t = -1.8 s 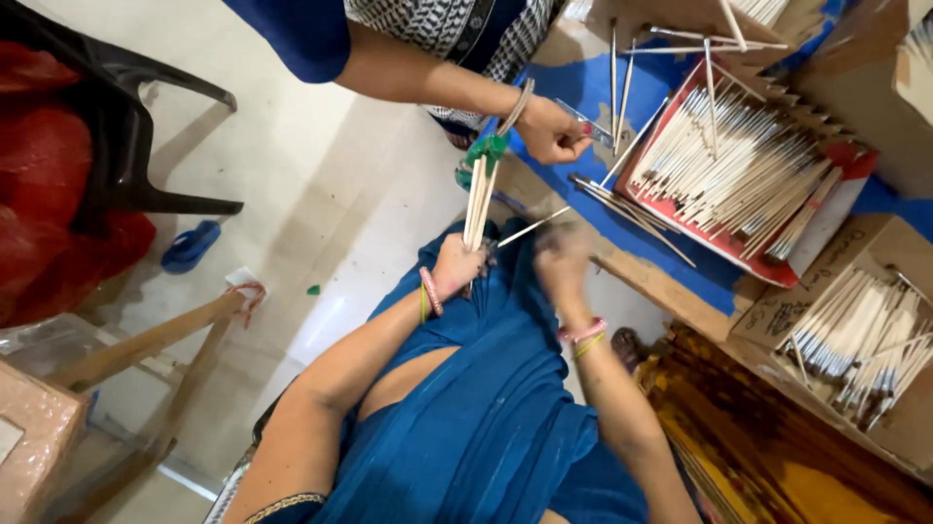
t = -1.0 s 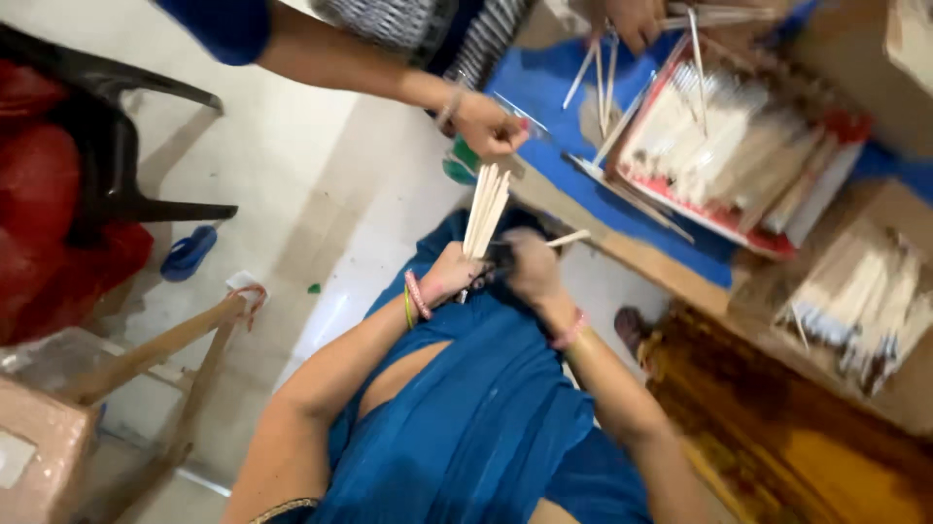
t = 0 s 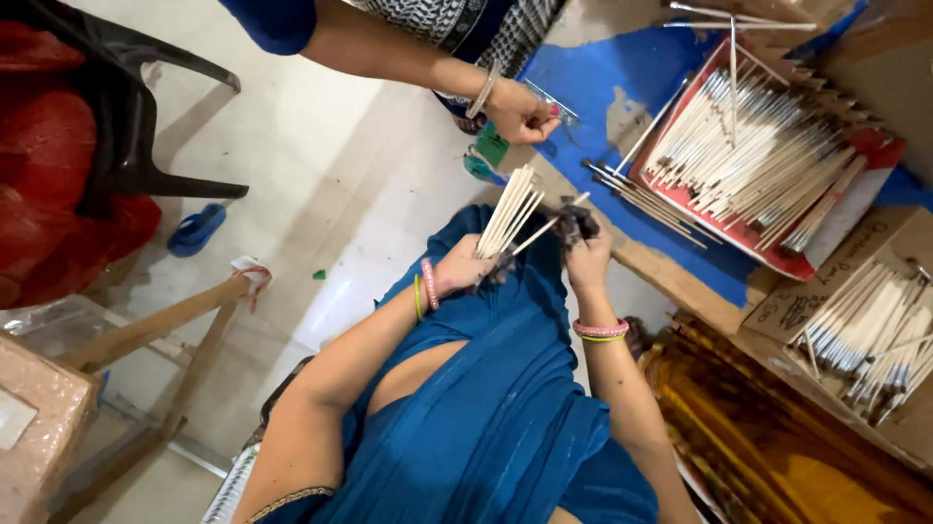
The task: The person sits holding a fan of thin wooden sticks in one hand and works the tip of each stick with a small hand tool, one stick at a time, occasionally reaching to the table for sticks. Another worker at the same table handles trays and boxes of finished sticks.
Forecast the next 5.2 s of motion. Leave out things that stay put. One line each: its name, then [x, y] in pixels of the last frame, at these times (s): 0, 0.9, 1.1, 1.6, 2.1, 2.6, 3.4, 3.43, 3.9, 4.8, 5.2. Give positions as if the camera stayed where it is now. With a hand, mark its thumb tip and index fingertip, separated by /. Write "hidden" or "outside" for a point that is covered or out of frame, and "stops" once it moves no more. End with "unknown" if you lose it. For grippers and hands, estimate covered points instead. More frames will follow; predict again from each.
bunch of thin wooden brush sticks: [507, 215] [505, 202] [500, 199] [513, 209] [498, 205] [507, 211] [490, 205] [492, 208] [526, 214] [520, 204] [524, 202]
small dark metal blade tool: [574, 224] [536, 230] [555, 209] [540, 234] [567, 221] [556, 231] [647, 227] [650, 230] [587, 228] [565, 223] [548, 232]
left hand: [504, 257]/[513, 251] [497, 242]/[495, 246] [497, 243]/[499, 249] [500, 248]/[497, 245] [496, 245]/[496, 244] [501, 246]/[496, 238] [495, 245]/[505, 233] [497, 246]/[507, 233] [517, 254]/[523, 254] [516, 240]/[514, 233] [516, 242]/[515, 237]
right hand: [565, 218]/[559, 217] [544, 245]/[537, 227] [553, 227]/[551, 216] [545, 246]/[542, 235] [560, 227]/[559, 216] [555, 231]/[556, 226] [640, 238]/[647, 215] [642, 238]/[652, 216] [574, 230]/[571, 223] [568, 240]/[560, 209] [549, 242]/[543, 221]

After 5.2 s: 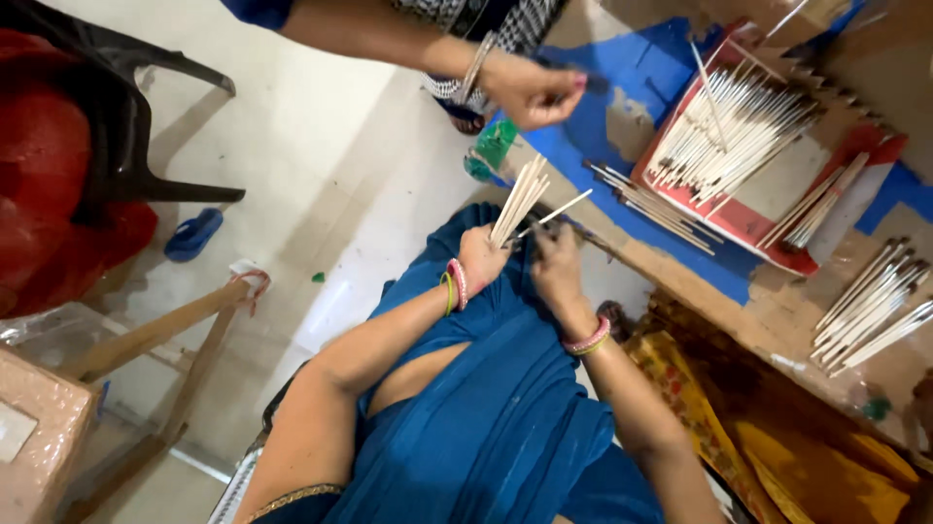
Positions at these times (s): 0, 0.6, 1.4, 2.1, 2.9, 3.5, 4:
bunch of thin wooden brush sticks: [518, 204] [506, 202] [521, 207] [503, 197] [567, 237] [599, 258] [595, 264]
small dark metal blade tool: [542, 233] [551, 228] [535, 241] [554, 227] [742, 284] [641, 302] [637, 286]
left hand: [510, 243]/[508, 238] [509, 243]/[511, 241] [511, 243]/[510, 239] [502, 243]/[506, 247] [534, 241]/[542, 227] [558, 250]/[579, 242] [559, 246]/[572, 243]
right hand: [543, 242]/[537, 222] [557, 247]/[549, 219] [562, 247]/[552, 222] [557, 244]/[548, 221] [752, 301]/[772, 286] [642, 301]/[642, 287] [635, 288]/[630, 276]

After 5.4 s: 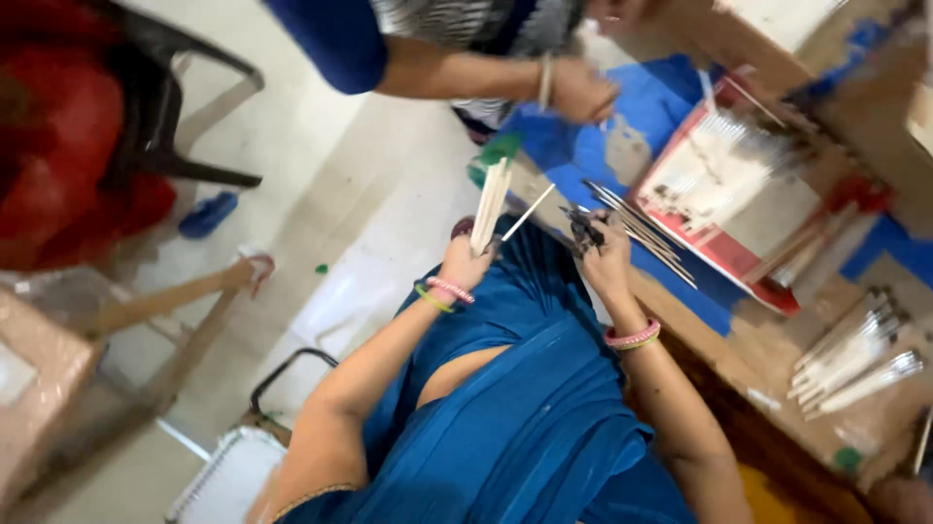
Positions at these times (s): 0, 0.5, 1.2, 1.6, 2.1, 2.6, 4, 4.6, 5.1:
bunch of thin wooden brush sticks: [491, 207] [492, 208] [509, 210] [483, 202] [489, 200] [483, 203] [522, 197] [499, 187] [530, 203]
small dark metal blade tool: [583, 227] [542, 242] [523, 255] [536, 236] [553, 219] [555, 241] [601, 210] [563, 229] [572, 218]
left hand: [495, 246]/[494, 253] [498, 252]/[501, 254] [502, 253]/[499, 248] [494, 246]/[496, 249] [498, 246]/[500, 236] [503, 244]/[506, 236] [514, 237]/[519, 233] stops
right hand: [580, 234]/[577, 222] [552, 250]/[542, 236] [531, 258]/[531, 250] [535, 242]/[531, 230] [557, 231]/[556, 224] [555, 256]/[545, 240] [587, 210]/[585, 202] [564, 237]/[560, 226] [569, 224]/[571, 212]

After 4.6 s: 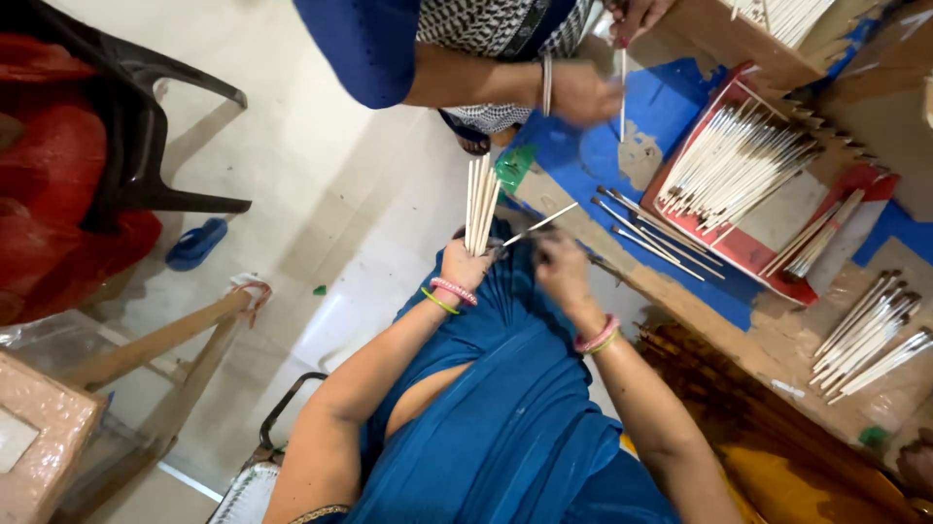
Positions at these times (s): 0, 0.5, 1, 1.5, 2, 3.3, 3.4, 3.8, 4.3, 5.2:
bunch of thin wooden brush sticks: [480, 207] [509, 221] [511, 226] [507, 219] [490, 209] [516, 230] [520, 239] [523, 245] [487, 221] [509, 203]
small dark metal blade tool: [541, 245] [549, 234] [533, 243] [553, 233] [539, 234] [565, 216] [562, 225] [536, 232] [539, 249] [567, 241]
right hand: [542, 252]/[537, 242] [547, 240]/[548, 228] [534, 245]/[535, 236] [546, 240]/[549, 232] [531, 247]/[531, 241] [554, 230]/[556, 222] [553, 234]/[557, 226] [547, 239]/[548, 228] [537, 261]/[531, 234] [563, 248]/[561, 236]

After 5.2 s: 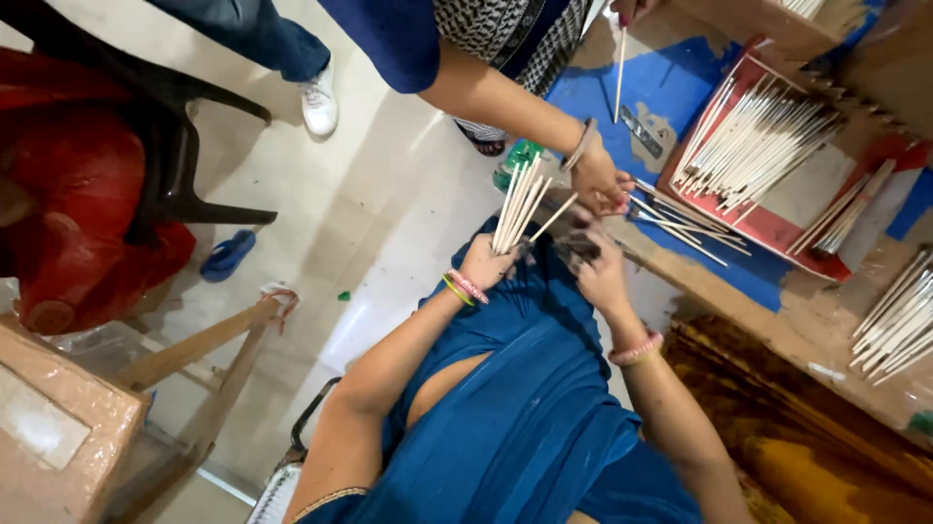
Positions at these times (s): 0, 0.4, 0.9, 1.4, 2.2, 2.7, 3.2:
small dark metal blade tool: [577, 247] [582, 225] [599, 197] [613, 166] [637, 111] hidden hidden
small dark metal blade tool: [641, 132] [641, 132] [641, 132] [768, 67] [645, 202] [605, 215] [603, 206]
right hand: [574, 254]/[571, 242] [570, 231]/[567, 224] [599, 216]/[593, 198] [642, 161]/[645, 141] [600, 227]/[607, 228] [579, 242]/[573, 227] [598, 234]/[592, 214]

